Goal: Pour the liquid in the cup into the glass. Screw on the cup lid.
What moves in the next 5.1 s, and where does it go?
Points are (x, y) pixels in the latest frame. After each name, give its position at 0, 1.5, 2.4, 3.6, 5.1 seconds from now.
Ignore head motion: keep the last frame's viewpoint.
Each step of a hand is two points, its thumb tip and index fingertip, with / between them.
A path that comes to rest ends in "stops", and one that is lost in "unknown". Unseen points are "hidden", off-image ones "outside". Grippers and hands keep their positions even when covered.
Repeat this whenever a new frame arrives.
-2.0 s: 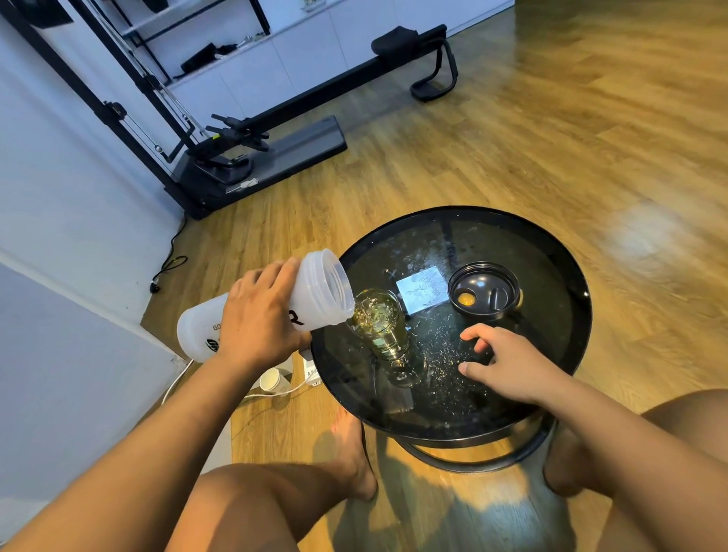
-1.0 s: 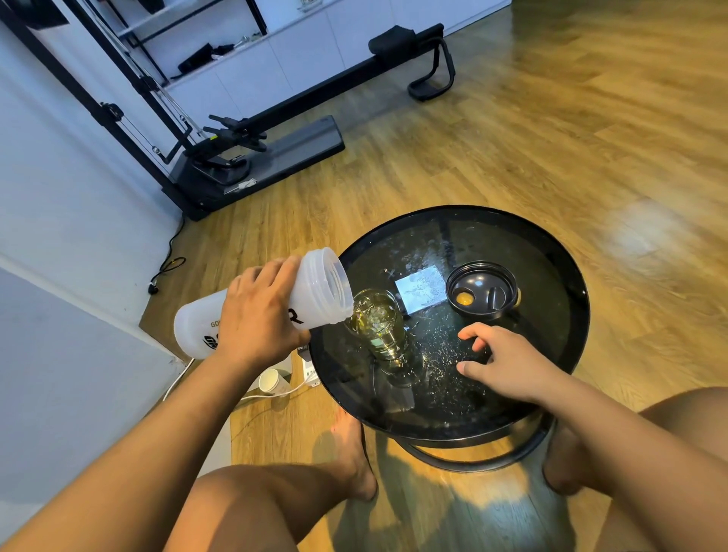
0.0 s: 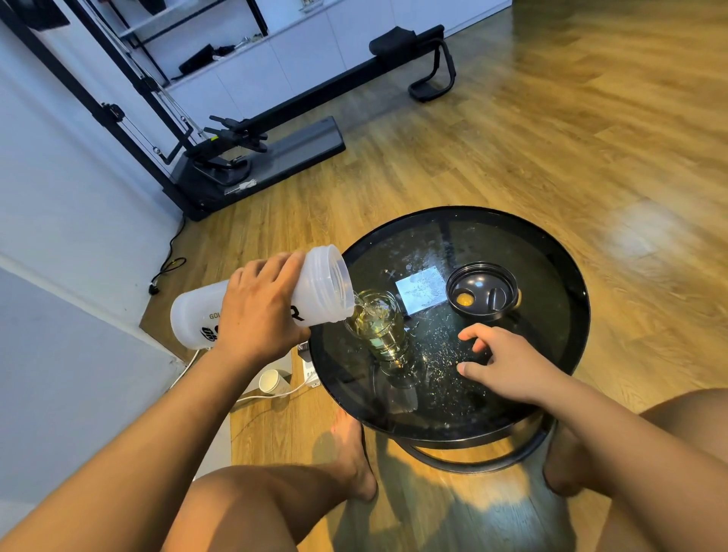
translucent white shaker cup: (264, 299) (259, 282) (271, 264) (282, 305) (438, 341)
left hand: (307, 334)/(301, 258) (302, 326)/(311, 253) (304, 320)/(330, 253) (319, 327)/(291, 260) (480, 362)/(402, 310)
right hand: (456, 366)/(456, 338) (456, 365)/(456, 338) (456, 365)/(456, 337) (458, 365)/(458, 337) (457, 309)/(448, 266)

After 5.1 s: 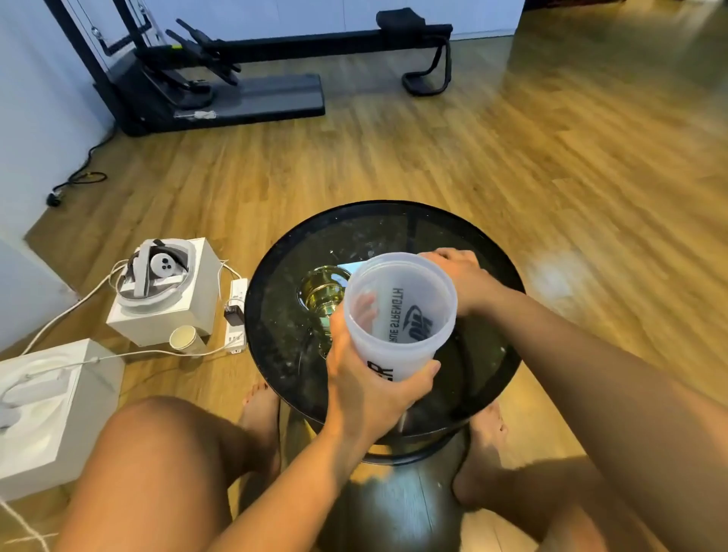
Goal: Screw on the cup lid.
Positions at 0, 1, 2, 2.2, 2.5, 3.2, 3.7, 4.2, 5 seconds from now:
translucent white shaker cup: (396, 336) (424, 317) (416, 328) (414, 328) (419, 327) stops
black lid with gold cap: hidden (466, 229) (409, 263) (410, 263) (415, 265) (428, 269) (419, 276) (423, 274) (421, 269)
left hand: (432, 366)/(366, 295) (462, 341)/(401, 280) (445, 341)/(392, 269) (440, 340)/(392, 266) (445, 340)/(377, 259) (448, 344)/(396, 270) (446, 348)/(391, 263) (448, 343)/(390, 263) (450, 344)/(394, 269)
right hand: (413, 307)/(414, 262) (455, 227)/(503, 205) (413, 331)/(376, 222) (406, 324)/(382, 223) (371, 305)/(405, 231) (388, 241)/(462, 253) (409, 321)/(362, 272) (384, 297)/(376, 241) (374, 282)/(403, 227)

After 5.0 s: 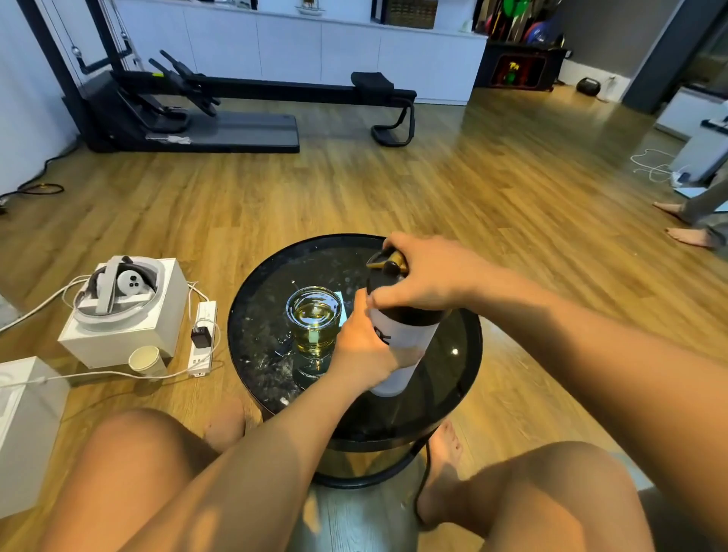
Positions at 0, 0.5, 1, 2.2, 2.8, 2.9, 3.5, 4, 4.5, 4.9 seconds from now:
black lid with gold cap: (404, 288) (410, 285) (401, 289) (405, 291) (408, 292) (414, 292) (407, 272) (405, 293) (417, 295) (415, 290)
left hand: (423, 353)/(376, 290) (424, 352)/(382, 292) (423, 354)/(376, 289) (443, 332)/(384, 279) (440, 339)/(394, 278) (443, 338)/(392, 277) (443, 343)/(395, 276) (443, 346)/(392, 277) (445, 341)/(395, 279) (441, 338)/(397, 287)
right hand: (367, 296)/(388, 255) (404, 239)/(444, 266) (374, 248)/(390, 250) (371, 267)/(395, 265) (374, 279)/(382, 260) (370, 264)/(403, 258) (400, 309)/(366, 243) (419, 345)/(369, 270) (364, 261)/(416, 259) (382, 276)/(377, 246)

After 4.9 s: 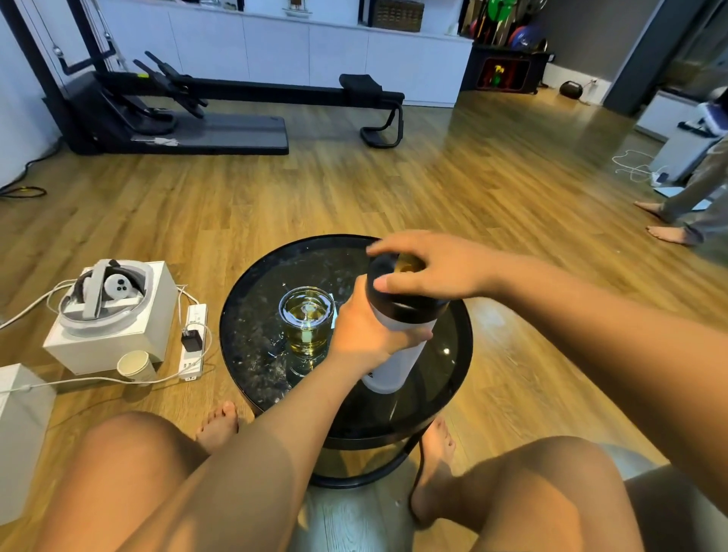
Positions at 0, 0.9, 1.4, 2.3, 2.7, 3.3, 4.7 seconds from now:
translucent white shaker cup: (395, 341) (392, 333) (394, 335) (393, 330) (393, 328) (397, 328) (396, 322)
black lid with gold cap: (406, 288) (398, 282) (401, 281) (396, 278) (396, 277) (402, 277) (400, 270)
left hand: (432, 335)/(388, 285) (432, 323)/(382, 280) (407, 333)/(382, 270) (438, 319)/(378, 273) (436, 317)/(381, 269) (432, 320)/(385, 268) (440, 307)/(379, 265)
right hand: (374, 274)/(368, 245) (374, 260)/(373, 236) (378, 267)/(366, 241) (383, 249)/(365, 234) (385, 248)/(366, 229) (391, 248)/(376, 226) (390, 239)/(380, 221)

